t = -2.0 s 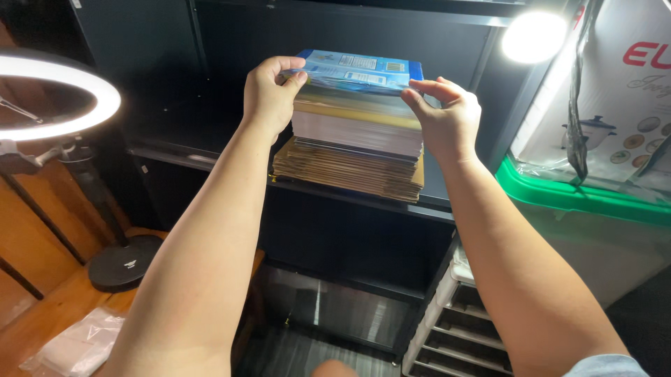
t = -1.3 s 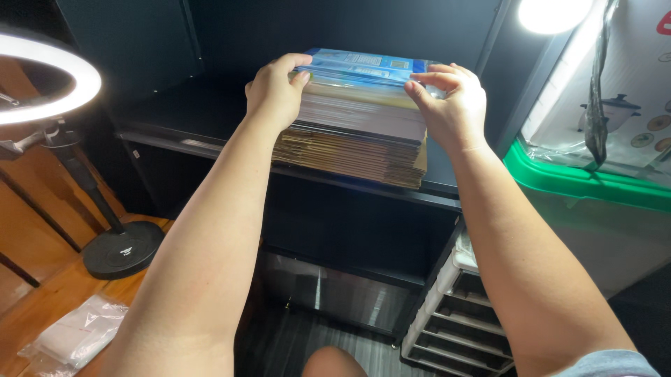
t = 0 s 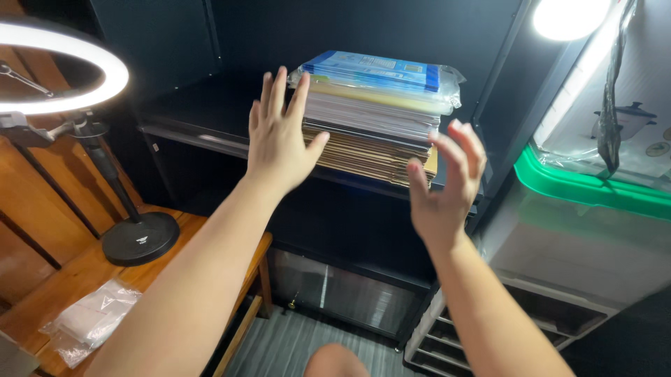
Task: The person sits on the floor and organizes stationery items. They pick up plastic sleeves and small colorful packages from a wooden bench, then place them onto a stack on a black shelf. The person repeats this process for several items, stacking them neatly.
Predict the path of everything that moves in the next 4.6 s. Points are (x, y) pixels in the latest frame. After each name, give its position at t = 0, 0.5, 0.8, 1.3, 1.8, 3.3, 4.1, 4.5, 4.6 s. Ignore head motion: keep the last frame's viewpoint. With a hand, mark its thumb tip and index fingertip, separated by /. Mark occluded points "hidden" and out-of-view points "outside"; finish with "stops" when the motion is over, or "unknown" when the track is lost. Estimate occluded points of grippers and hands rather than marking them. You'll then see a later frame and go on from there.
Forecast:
left hand: (325, 134)/(304, 73) (255, 343)/(256, 324) outside/(228, 376) outside outside (187, 343)/(178, 335) (178, 339)/(174, 323) stops
right hand: (414, 160)/(432, 137) (322, 317)/(318, 316) (310, 352)/(313, 340) (331, 369)/(341, 359) (341, 373)/(351, 366) (278, 334)/(282, 327) (224, 310)/(217, 292) (226, 307)/(222, 297) (226, 307)/(224, 297)

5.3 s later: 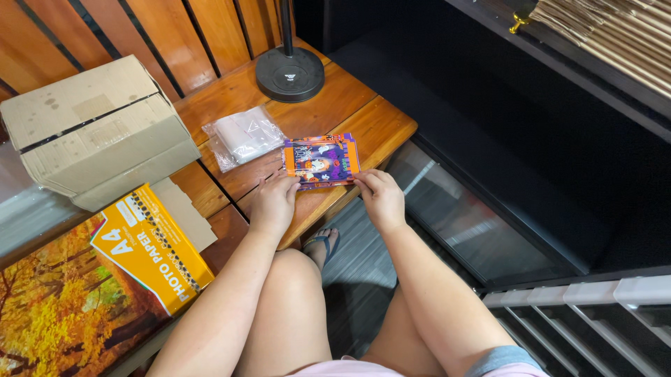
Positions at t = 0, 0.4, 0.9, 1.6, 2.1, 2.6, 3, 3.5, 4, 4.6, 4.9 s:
purple Halloween packet with orange ends: (322, 163) (323, 161) (324, 161) (325, 162) (423, 119) outside outside outside outside outside outside
left hand: (299, 185)/(300, 180) (293, 182)/(298, 177) (296, 184)/(300, 177) (296, 184)/(298, 174) (359, 157)/(366, 140) outside outside outside outside outside (535, 135)/(552, 83)
right hand: (355, 180)/(355, 176) (358, 179)/(355, 174) (360, 178)/(357, 171) (360, 182)/(359, 176) (470, 158)/(470, 150) outside outside outside outside outside outside

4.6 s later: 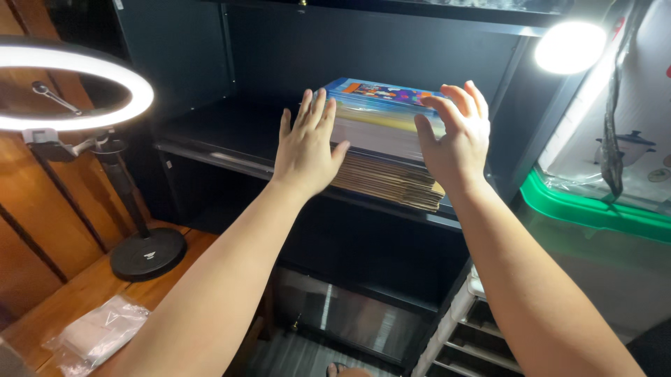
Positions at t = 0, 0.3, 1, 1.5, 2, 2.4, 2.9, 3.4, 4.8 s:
orange Halloween packet with purple ends: (175, 324) (175, 324) (175, 324) (175, 324) (125, 332) (128, 332) (121, 330) (127, 327) (128, 324)
left hand: (347, 144)/(332, 102) (307, 241)/(303, 210) (184, 352)/(183, 339) (182, 365)/(175, 347) (184, 364)/(177, 343) (186, 364)/(181, 345) (180, 361)/(178, 343) (181, 362)/(180, 347) (184, 362)/(178, 348)
right hand: (420, 117)/(424, 100) (377, 153)/(377, 145) (253, 299)/(249, 293) (234, 333)/(231, 315) (232, 335)/(225, 315) (233, 330)/(229, 317) stops

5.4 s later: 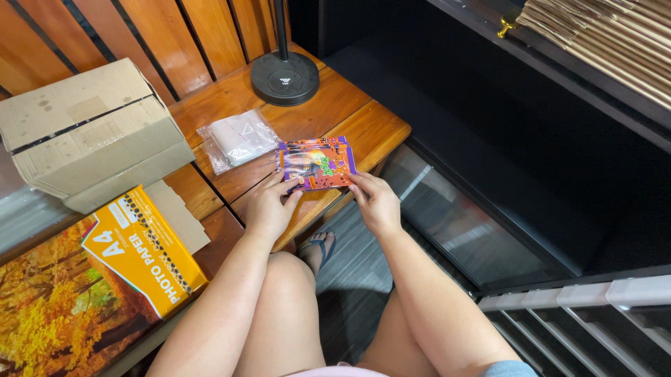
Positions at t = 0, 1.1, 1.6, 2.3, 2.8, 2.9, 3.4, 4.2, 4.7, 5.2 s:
orange Halloween packet with purple ends: (319, 165) (622, 33) outside outside outside outside outside outside hidden hidden
purple Halloween packet with orange ends: hidden (323, 176) (323, 176) (323, 176) (323, 176) (323, 176) (323, 176) (323, 176) (323, 176) (309, 174)
left hand: (300, 194)/(300, 180) (493, 100)/(517, 45) outside outside outside outside outside (313, 178)/(309, 163) (299, 203)/(295, 183) (303, 202)/(296, 174)
right hand: (351, 186)/(349, 175) outside outside outside outside outside outside (407, 151)/(407, 138) (354, 192)/(353, 181) (346, 192)/(347, 167)

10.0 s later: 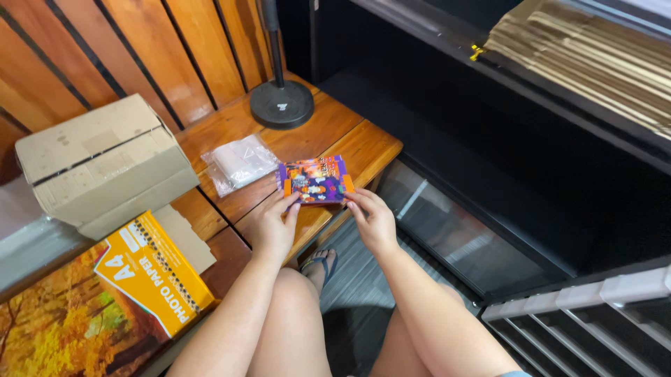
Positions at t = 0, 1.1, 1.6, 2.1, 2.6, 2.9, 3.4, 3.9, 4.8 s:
purple Halloween packet with orange ends: (319, 188) outside outside outside outside outside outside outside hidden
left hand: (297, 206)/(298, 194) (552, 47)/(595, 13) outside outside outside outside outside (359, 190)/(364, 184) (299, 218)/(293, 193)
right hand: (349, 203)/(346, 194) outside outside outside outside outside outside (526, 110)/(528, 99) (347, 207)/(350, 185)

